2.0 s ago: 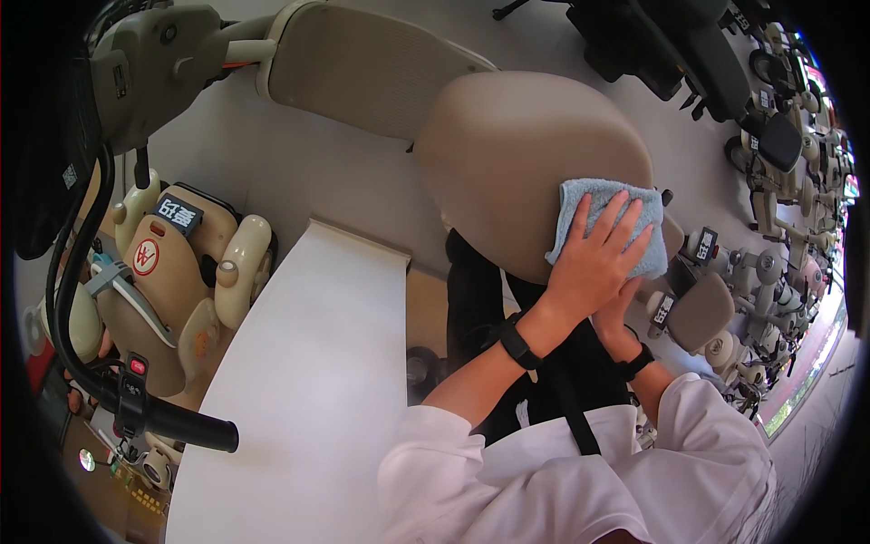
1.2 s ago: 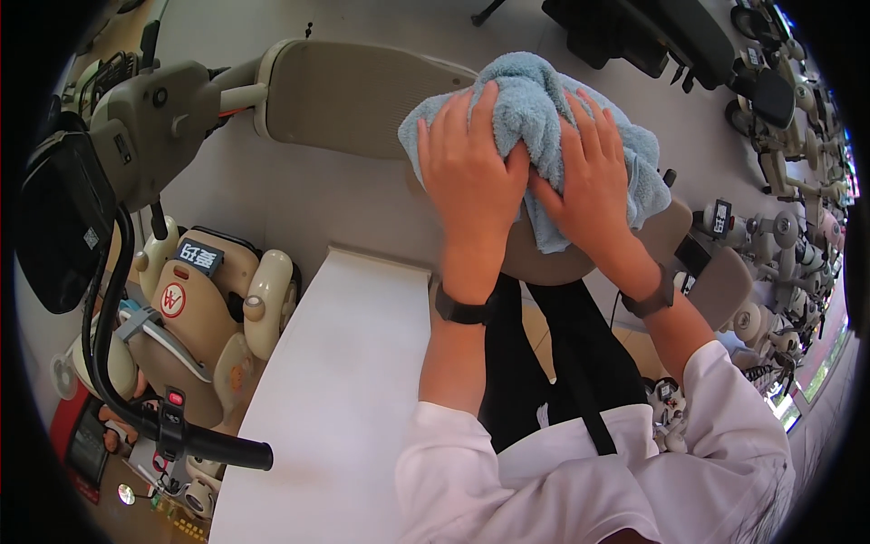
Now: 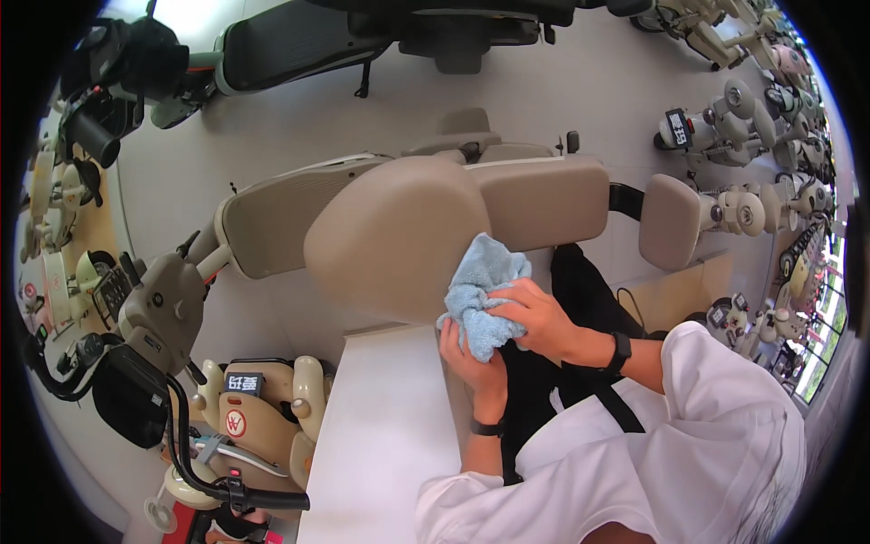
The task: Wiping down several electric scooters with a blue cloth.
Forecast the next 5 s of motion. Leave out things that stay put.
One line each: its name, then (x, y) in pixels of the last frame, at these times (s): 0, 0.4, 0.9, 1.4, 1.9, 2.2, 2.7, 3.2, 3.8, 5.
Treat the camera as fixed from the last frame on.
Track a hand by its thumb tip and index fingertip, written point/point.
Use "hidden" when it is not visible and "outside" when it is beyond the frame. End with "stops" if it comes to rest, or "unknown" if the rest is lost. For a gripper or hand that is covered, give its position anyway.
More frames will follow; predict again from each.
light blue cloth: (483, 296) (696, 279) (657, 189) (654, 222) (711, 224) (703, 44) outside outside outside outside
left hand: (484, 330)/(466, 319) (664, 321)/(677, 300) (650, 189)/(624, 167) (648, 235)/(624, 212) (706, 238)/(685, 223) (704, 68)/(691, 29) outside outside outside outside
right hand: (507, 329)/(492, 312) (694, 338)/(710, 309) (678, 192)/(661, 163) (671, 237)/(661, 206) (738, 224)/(711, 210) (724, 82)/(711, 44) outside outside outside outside

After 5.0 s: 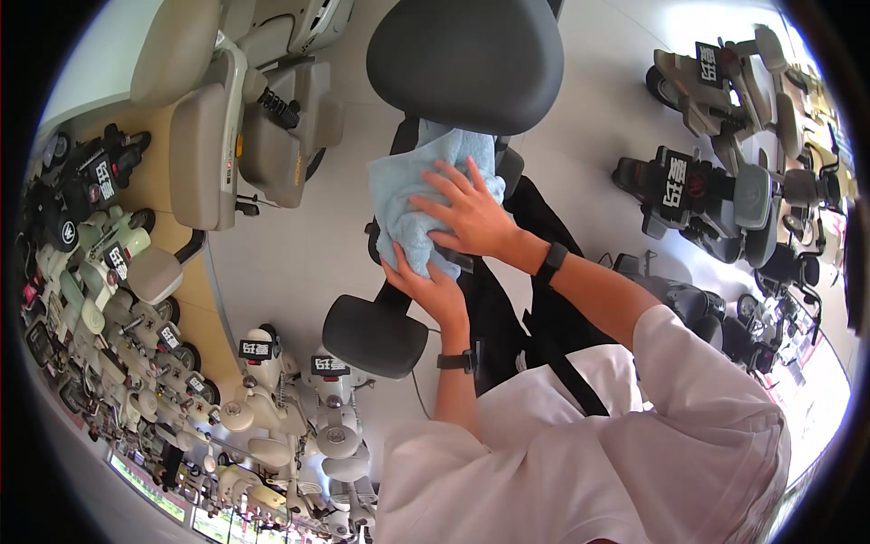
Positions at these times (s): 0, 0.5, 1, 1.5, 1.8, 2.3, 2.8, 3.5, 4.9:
light blue cloth: (430, 194) (423, 186) (408, 200) (422, 195) (403, 218) (435, 173) (413, 196) (402, 242) (479, 41)
left hand: (425, 261)/(393, 243) (442, 220)/(404, 208) (425, 220)/(391, 225) (439, 241)/(411, 251) (418, 259)/(393, 275) (452, 211)/(417, 205) (439, 222)/(401, 223) (427, 268)/(400, 275) (495, 86)/(450, 70)
right hand: (434, 235)/(413, 201) (436, 203)/(417, 165) (423, 209)/(397, 188) (441, 241)/(414, 216) (416, 253)/(396, 239) (459, 203)/(441, 174) (450, 210)/(426, 187) (421, 271)/(387, 251) (495, 77)/(471, 26)

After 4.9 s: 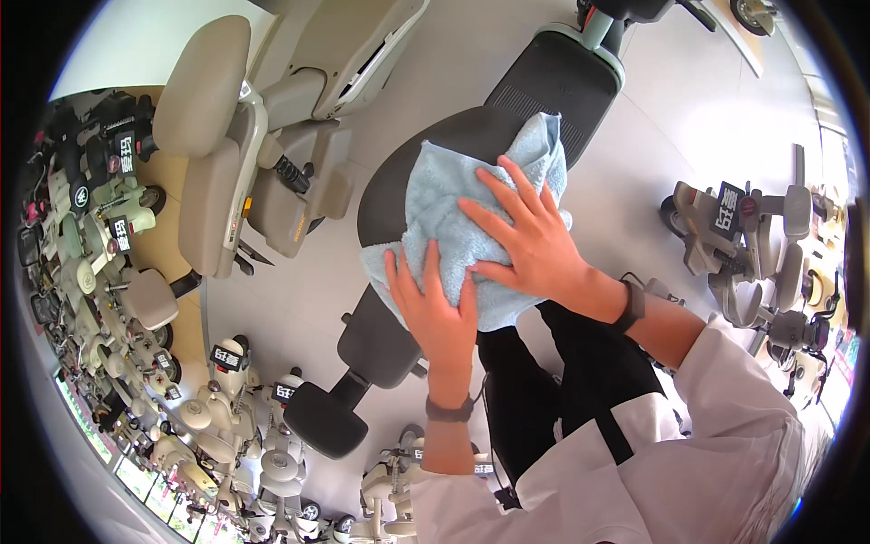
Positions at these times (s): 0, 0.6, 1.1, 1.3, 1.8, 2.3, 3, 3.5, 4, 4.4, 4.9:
light blue cloth: (469, 220) (454, 173) (448, 230) (495, 244) (526, 196) (463, 172) (398, 238) (545, 224) (483, 177) (515, 213) (491, 194)
left hand: (470, 271)/(433, 245) (405, 150)/(393, 144) (443, 280)/(395, 265) (537, 304)/(489, 284) (582, 254)/(555, 211) (458, 199)/(418, 159) (412, 294)/(386, 287) (564, 277)/(557, 264) (522, 220)/(465, 188) (527, 281)/(489, 253) (517, 244)/(459, 221)
right hand: (471, 267)/(465, 205) (403, 140)/(430, 111) (446, 275)/(413, 236) (537, 277)/(500, 234) (554, 186)/(536, 142) (450, 144)/(437, 119) (392, 272)/(353, 254) (578, 243)/(544, 226) (516, 167)/(468, 125) (538, 259)/(517, 202) (503, 216)/(474, 165)

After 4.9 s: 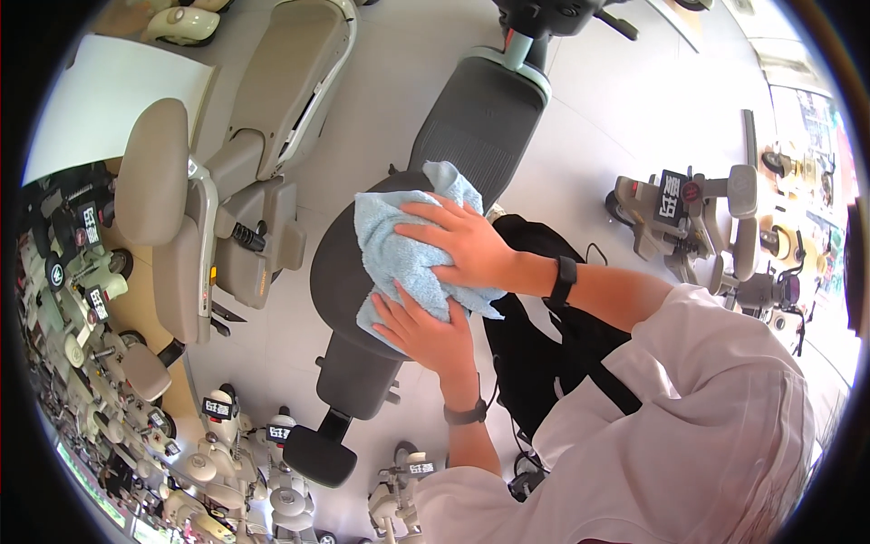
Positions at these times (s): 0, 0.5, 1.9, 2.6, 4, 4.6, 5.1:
light blue cloth: (419, 252) (412, 218) (459, 123) (450, 158) (485, 164) (468, 132) (461, 151)
left hand: (449, 290)/(395, 279) (447, 224)/(391, 229) (475, 135)/(451, 133) (458, 179)/(438, 177) (496, 189)/(478, 181) (473, 147)/(456, 136) (470, 171)/(450, 161)
right hand: (432, 269)/(398, 232) (432, 206)/(390, 184) (475, 131)/(450, 113) (465, 177)/(439, 159) (503, 186)/(477, 162) (480, 139)/(458, 116) (477, 163)/(453, 145)

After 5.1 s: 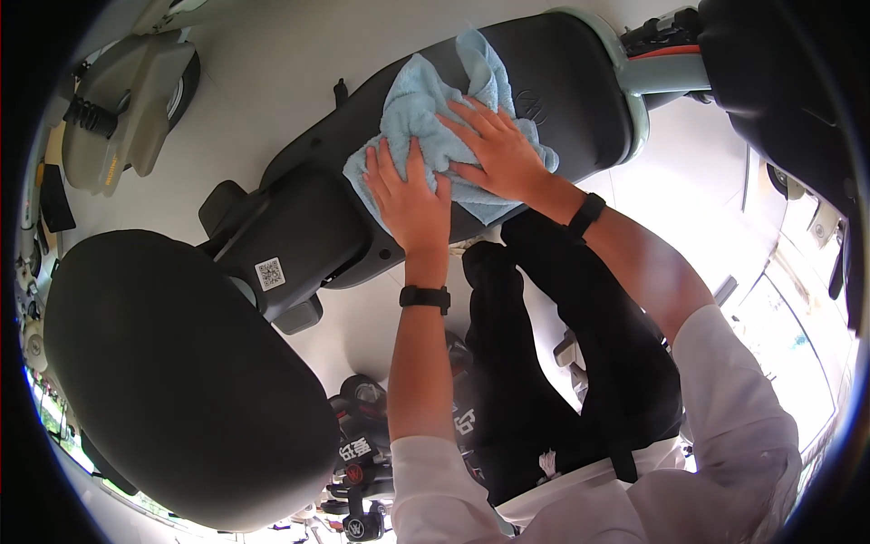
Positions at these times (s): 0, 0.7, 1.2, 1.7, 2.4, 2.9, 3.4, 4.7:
light blue cloth: (443, 133) (475, 96) (497, 123) (494, 124) (493, 124) (464, 142) (473, 140) (488, 114)
left hand: (435, 170)/(416, 139) (466, 125)/(455, 84) (477, 177)/(475, 134) (478, 176)/(478, 133) (469, 180)/(470, 138) (446, 198)/(443, 156) (462, 195)/(457, 149) (482, 166)/(472, 120)
right hand: (454, 166)/(438, 117) (487, 113)/(477, 62) (512, 155)/(503, 103) (513, 149)/(503, 100) (508, 155)/(496, 103) (492, 180)/(477, 128) (497, 179)/(484, 130) (516, 139)/(497, 92)

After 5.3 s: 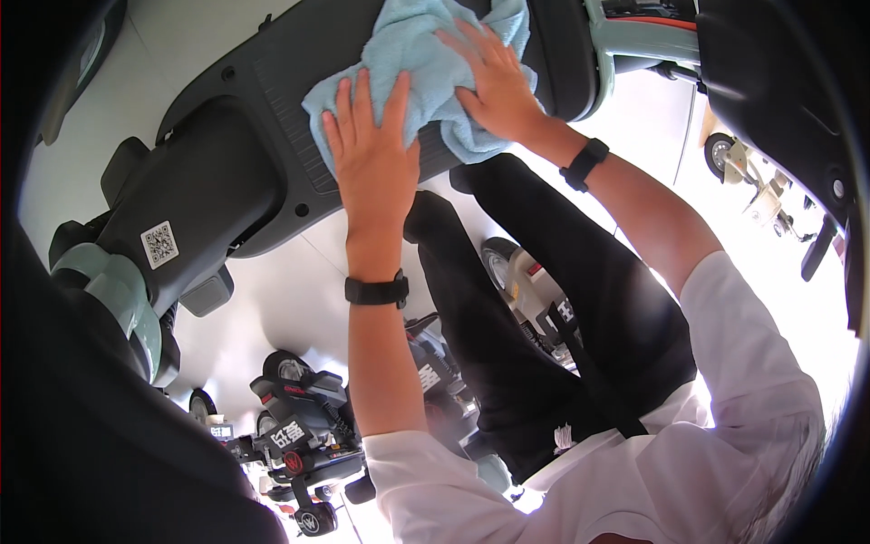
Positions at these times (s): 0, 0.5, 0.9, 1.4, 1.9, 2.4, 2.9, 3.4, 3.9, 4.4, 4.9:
light blue cloth: (424, 75) (482, 94) (353, 88) (469, 111) (464, 46) (364, 92) (373, 132) (491, 59) (378, 60) (400, 121) (341, 86)
left hand: (409, 135)/(407, 76) (499, 139)/(470, 91) (342, 140)/(305, 112) (467, 149)/(450, 109) (474, 78)/(451, 38) (363, 124)/(327, 94) (373, 184)/(340, 152) (498, 97)/(481, 56) (381, 90)/(348, 57) (398, 185)/(371, 149) (315, 118)/(284, 97)
right hand: (448, 88)/(435, 35) (502, 125)/(499, 70) (366, 142)/(335, 83) (485, 146)/(484, 85) (480, 75)/(483, 18) (392, 116)/(363, 63) (393, 170)/(361, 118) (509, 95)/(512, 41) (396, 78)/(372, 23) (423, 165)/(392, 114) (343, 122)/(319, 62)

